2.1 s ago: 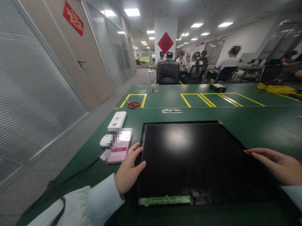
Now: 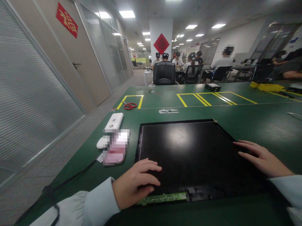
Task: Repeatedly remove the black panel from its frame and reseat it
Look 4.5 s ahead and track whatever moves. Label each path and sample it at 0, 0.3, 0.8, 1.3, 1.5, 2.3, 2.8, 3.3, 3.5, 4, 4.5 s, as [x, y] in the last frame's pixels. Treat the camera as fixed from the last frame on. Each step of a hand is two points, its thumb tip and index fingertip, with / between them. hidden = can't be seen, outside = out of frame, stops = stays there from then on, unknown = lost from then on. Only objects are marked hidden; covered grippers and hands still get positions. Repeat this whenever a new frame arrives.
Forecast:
thin black display panel: [186, 148] [186, 148] [186, 148] [186, 148] [186, 148] [185, 145] [185, 147] [185, 147] [185, 146] [189, 142] [196, 138]
left hand: [149, 188]/[160, 187] [149, 187]/[160, 173] [155, 171]/[159, 162] [144, 164]/[143, 151] [142, 163]/[144, 151] [143, 156]/[136, 141] [146, 156]/[148, 148] [143, 162]/[147, 153] [142, 163]/[147, 152] [140, 162]/[141, 139] [140, 162]/[145, 139]
right hand: [238, 151]/[233, 145] [237, 149]/[233, 146] [237, 147]/[230, 145] [236, 149]/[228, 143] [236, 148]/[227, 143] [237, 149]/[229, 144] [237, 149]/[229, 144] [237, 149]/[229, 143] [237, 148]/[228, 141] [237, 145]/[231, 144] [261, 144]/[241, 133]

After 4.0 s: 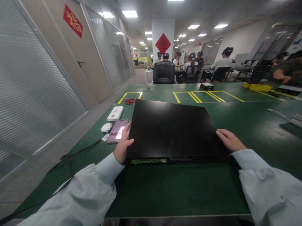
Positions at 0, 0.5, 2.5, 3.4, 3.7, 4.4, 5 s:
thin black display panel: [174, 127] [177, 122] [243, 118] [206, 114] [194, 112] [168, 127] [171, 130]
left hand: [134, 138]/[136, 123] [133, 135]/[139, 122] [143, 143]/[144, 136] [142, 139]/[140, 131] [126, 124]/[136, 125] [126, 130]/[131, 120] [137, 135]/[138, 127]
right hand: [215, 132]/[212, 133] [228, 129]/[217, 122] [251, 133]/[266, 131] unknown

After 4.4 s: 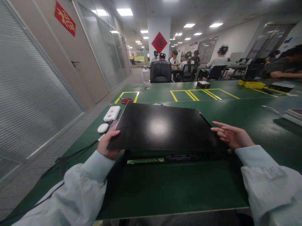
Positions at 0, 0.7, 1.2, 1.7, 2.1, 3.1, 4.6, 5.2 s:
thin black display panel: [164, 126] [167, 129] [169, 129] [169, 129] [170, 130] [171, 130] stops
left hand: [121, 130]/[127, 119] [133, 135]/[134, 127] [135, 136]/[135, 128] [136, 136]/[136, 128] [136, 137]/[136, 128] [137, 138]/[136, 130] [136, 142]/[135, 137] [135, 142]/[135, 136]
right hand: [222, 128]/[214, 122] [221, 127]/[219, 126] [221, 128]/[220, 127] unknown

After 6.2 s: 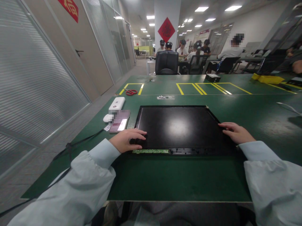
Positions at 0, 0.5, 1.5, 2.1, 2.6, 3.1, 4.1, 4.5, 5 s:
left hand: [141, 147]/[145, 141] [141, 145]/[146, 141] [141, 147]/[143, 129] [142, 147]/[144, 131] [142, 146]/[145, 133] [142, 146]/[145, 133] [138, 134]/[140, 127] [136, 132]/[140, 124] [137, 128]/[133, 122]

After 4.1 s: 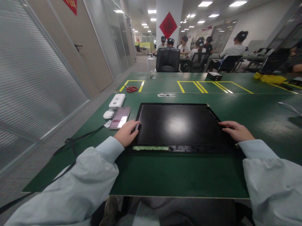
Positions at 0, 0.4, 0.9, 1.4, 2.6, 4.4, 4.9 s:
thin black display panel: [178, 122] [177, 121] [178, 120] [179, 120] [175, 120] [186, 111] [212, 107]
left hand: [138, 131]/[140, 124] [136, 128]/[140, 121] [137, 125]/[133, 119] [138, 124]/[133, 116] [140, 125]/[140, 115] [134, 122]/[139, 111] [143, 127]/[148, 122]
right hand: [222, 128]/[219, 125] [222, 128]/[219, 125] [222, 128]/[219, 125] [222, 128]/[219, 125] [222, 128]/[219, 125] [241, 117]/[232, 113] [260, 118]/[252, 110]

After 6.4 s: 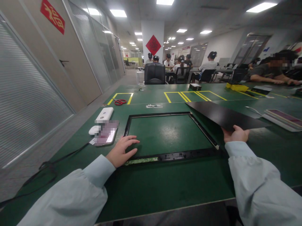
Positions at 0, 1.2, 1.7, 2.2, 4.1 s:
thin black display panel: [222, 116] [162, 124] [159, 127] [163, 129] [164, 130]
left hand: [135, 149]/[139, 143] [116, 137]/[121, 121] [116, 143]/[121, 126] [122, 147]/[125, 131] [131, 142]/[129, 132]
right hand: [231, 128]/[244, 123] [206, 131]/[200, 126] [209, 127]/[205, 124] [210, 129]/[207, 126] [209, 130]/[206, 129]

